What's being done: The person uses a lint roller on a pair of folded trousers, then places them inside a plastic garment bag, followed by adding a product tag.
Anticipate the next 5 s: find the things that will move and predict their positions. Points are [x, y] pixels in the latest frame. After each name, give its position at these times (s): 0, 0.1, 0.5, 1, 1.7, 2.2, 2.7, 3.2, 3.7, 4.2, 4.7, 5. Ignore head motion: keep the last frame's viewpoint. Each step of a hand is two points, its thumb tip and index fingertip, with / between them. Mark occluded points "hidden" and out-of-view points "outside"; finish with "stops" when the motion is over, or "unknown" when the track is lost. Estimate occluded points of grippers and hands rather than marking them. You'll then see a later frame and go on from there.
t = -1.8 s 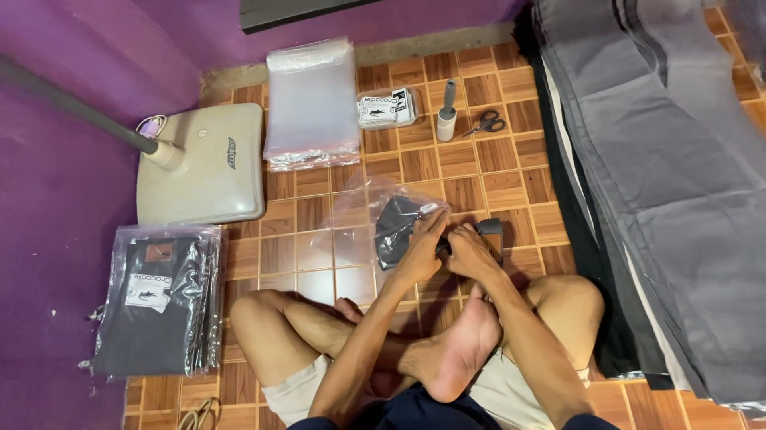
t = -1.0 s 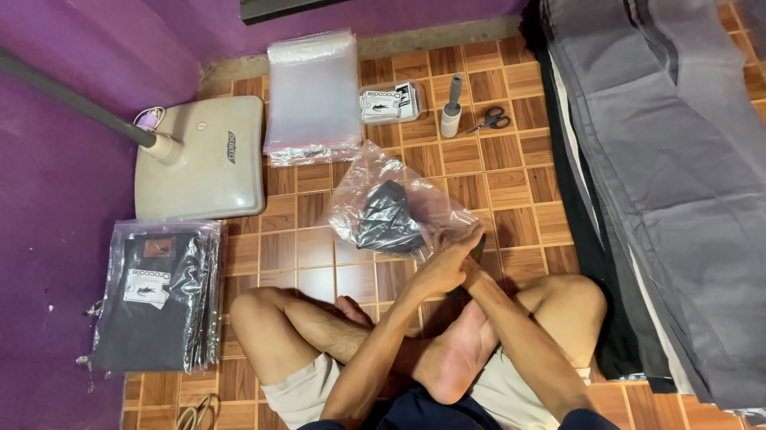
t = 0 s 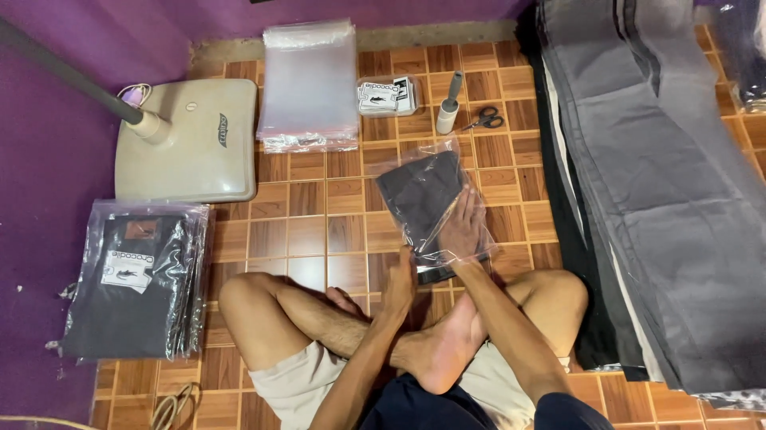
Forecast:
folded dark grey trousers: [431, 210] [430, 211] [427, 219] [424, 209] [368, 188] [359, 209] [386, 201] stops
clear plastic garment bag: [433, 205] [432, 205] [427, 212] [417, 199] [363, 194] [360, 209] [380, 195] stops
small black-and-white tag: hidden hidden hidden hidden hidden hidden hidden hidden hidden [418, 68] [395, 76] [372, 165]
small black-and-white tag: hidden hidden hidden hidden hidden hidden hidden hidden hidden hidden [359, 90] [330, 182]
left hand: [412, 267]/[415, 249] [410, 273]/[410, 252] [408, 269]/[403, 253] [389, 254]/[389, 237] [343, 241]/[352, 224] [386, 211]/[388, 197] [356, 201]/[342, 178] [373, 183]/[363, 159] [374, 168]/[372, 155] [376, 169]/[377, 158] [375, 164]/[378, 151] [362, 159]/[373, 178]
right hand: [450, 213]/[459, 192] [446, 216]/[464, 193] [472, 273]/[470, 260] [479, 216]/[471, 206] [405, 139]/[391, 128] [427, 183]/[424, 166] [379, 209]/[398, 181] [408, 180]/[419, 176] [418, 92]/[431, 91] [435, 78]/[432, 80] [414, 89]/[417, 105] [399, 184]/[398, 191]

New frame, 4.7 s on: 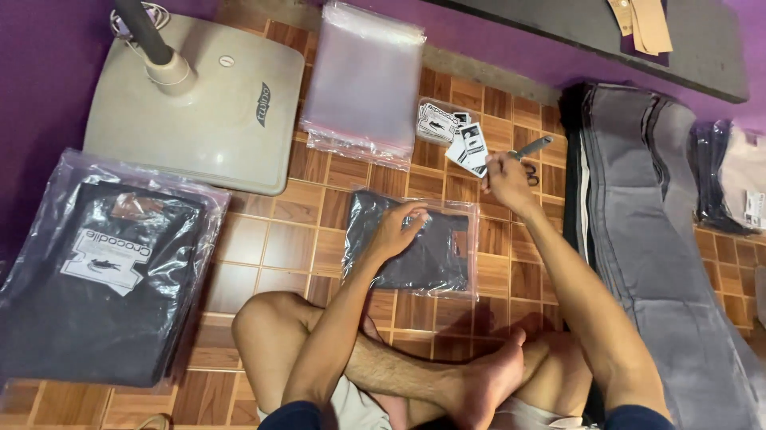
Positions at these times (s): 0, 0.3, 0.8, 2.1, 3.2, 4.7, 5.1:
folded dark grey trousers: [409, 245] [409, 245] [409, 245] [409, 245] [409, 245] [409, 245] [402, 260]
clear plastic garment bag: [413, 245] [413, 245] [413, 245] [413, 245] [437, 279] [384, 262] [399, 258]
small black-and-white tag: [472, 139] [427, 221] [404, 206] [388, 204] hidden [403, 261] [419, 282]
small black-and-white tag: [467, 156] [427, 247] [431, 232] hidden [424, 129] stops
white Crocodile product tag: [437, 122] [437, 122] [437, 122] [434, 109] [507, 284] [384, 271] [397, 275]
left hand: [423, 218]/[428, 205] [431, 220]/[434, 242] [405, 207]/[410, 199] [391, 196]/[395, 193] [475, 283]/[468, 285] [436, 310]/[426, 270] [398, 335]/[417, 308]
right hand: [489, 161]/[481, 173] [441, 246]/[435, 251] [450, 238]/[443, 238] [426, 125]/[448, 98] [494, 286]/[489, 290] [449, 267]/[443, 264] [448, 300]/[475, 257]

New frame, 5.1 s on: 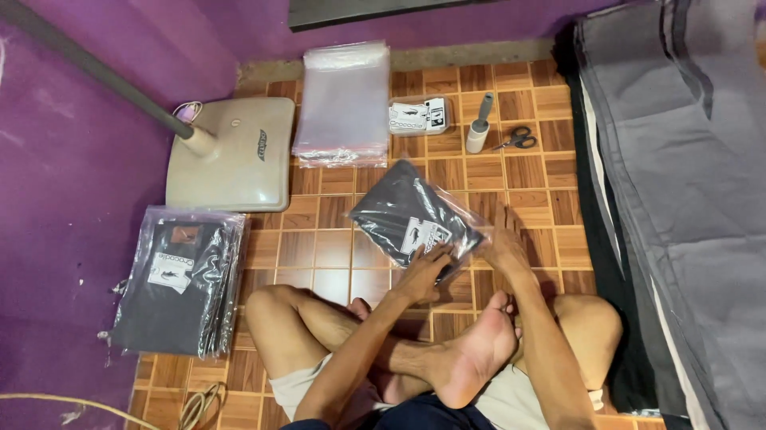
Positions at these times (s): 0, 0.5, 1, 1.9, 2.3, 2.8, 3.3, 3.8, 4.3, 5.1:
folded dark grey trousers: [415, 220] [416, 206] [410, 198] [407, 189] [407, 188] [413, 188] stops
clear plastic garment bag: [419, 221] [419, 209] [414, 201] [412, 194] [410, 192] [418, 193] stops
small black-and-white tag: [438, 238] [422, 228] [411, 223] [407, 212] [405, 211] [414, 211] stops
white Crocodile product tag: [419, 235] [408, 214] [403, 208] [399, 196] [396, 196] [404, 195] stops
left hand: [436, 293]/[449, 265] [404, 264]/[407, 232] [393, 260]/[375, 228] [385, 243]/[379, 226] [398, 244]/[379, 227] [387, 251]/[382, 239] [387, 255]/[393, 260] stops
right hand: [479, 253]/[499, 206] [433, 268]/[458, 228] [442, 255]/[458, 226] [454, 245]/[460, 238] [456, 238]/[452, 241] [477, 239]/[480, 233] [443, 247]/[437, 247] [401, 252]/[408, 256] [393, 256]/[396, 262] [399, 252]/[399, 261]

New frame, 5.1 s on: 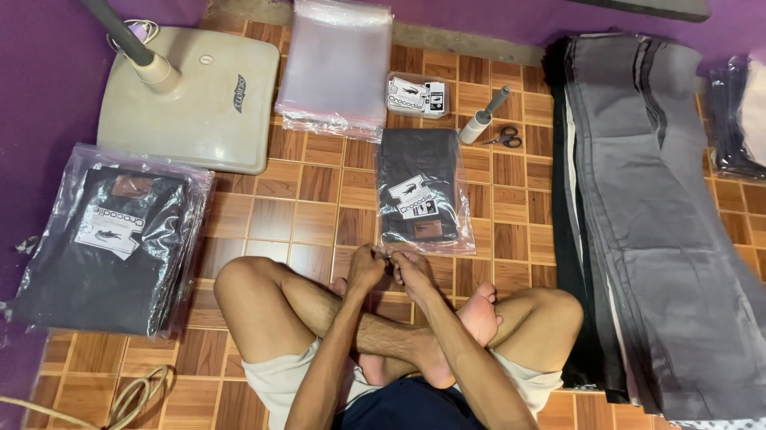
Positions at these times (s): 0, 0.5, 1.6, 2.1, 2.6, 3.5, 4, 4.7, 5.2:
right hand: [393, 251]/[393, 260] [393, 249]/[393, 258] [396, 247]/[399, 261] [394, 250]/[395, 261] [390, 253]/[392, 262] [404, 248]/[409, 257] [403, 249]/[406, 257] [394, 250]/[394, 260] [396, 247]/[398, 254]

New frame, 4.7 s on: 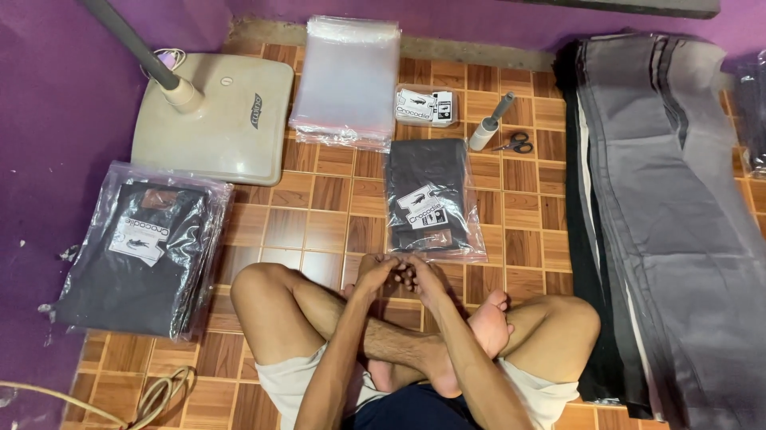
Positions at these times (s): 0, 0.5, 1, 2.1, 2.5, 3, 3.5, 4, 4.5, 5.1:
left hand: [394, 259]/[394, 263] [398, 254]/[398, 259] [395, 259]/[396, 263] [399, 261]/[399, 266] [395, 255]/[397, 265] [394, 251]/[393, 259] [399, 253]/[401, 252] [400, 256]/[400, 256] [393, 249]/[393, 250] [377, 242]/[379, 243]

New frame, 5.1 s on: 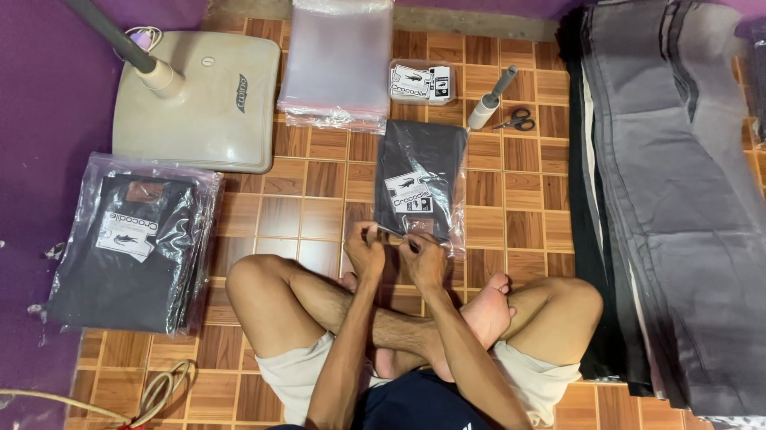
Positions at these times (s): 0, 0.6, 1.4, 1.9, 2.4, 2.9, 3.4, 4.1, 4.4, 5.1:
folded dark grey trousers: [419, 182] [413, 180] [416, 176] [422, 210] [418, 215] [409, 218] [411, 216] [433, 238] [395, 212] [397, 218]
clear plastic garment bag: [420, 186] [414, 185] [420, 179] [433, 206] [425, 209] [417, 211] [415, 210] [441, 241] [404, 212] [404, 215]
white Crocodile product tag: [407, 189] [402, 187] [410, 184] hidden hidden hidden hidden hidden [367, 212] [358, 223]
left hand: [374, 227]/[376, 229] [391, 240]/[395, 226] [398, 230]/[397, 228] [394, 203]/[394, 207] [373, 196]/[371, 204] [368, 194]/[368, 203] [352, 193]/[353, 199] [442, 270]/[434, 280] [484, 318]/[484, 314] [406, 215]/[402, 186]
right hand: [401, 244]/[402, 240] [420, 244]/[419, 239] [416, 235]/[414, 236] [418, 203]/[415, 201] [392, 201]/[396, 200] [427, 195]/[429, 195] [484, 187]/[482, 187] [476, 255]/[431, 240] [467, 237]/[462, 229] [410, 206]/[419, 180]

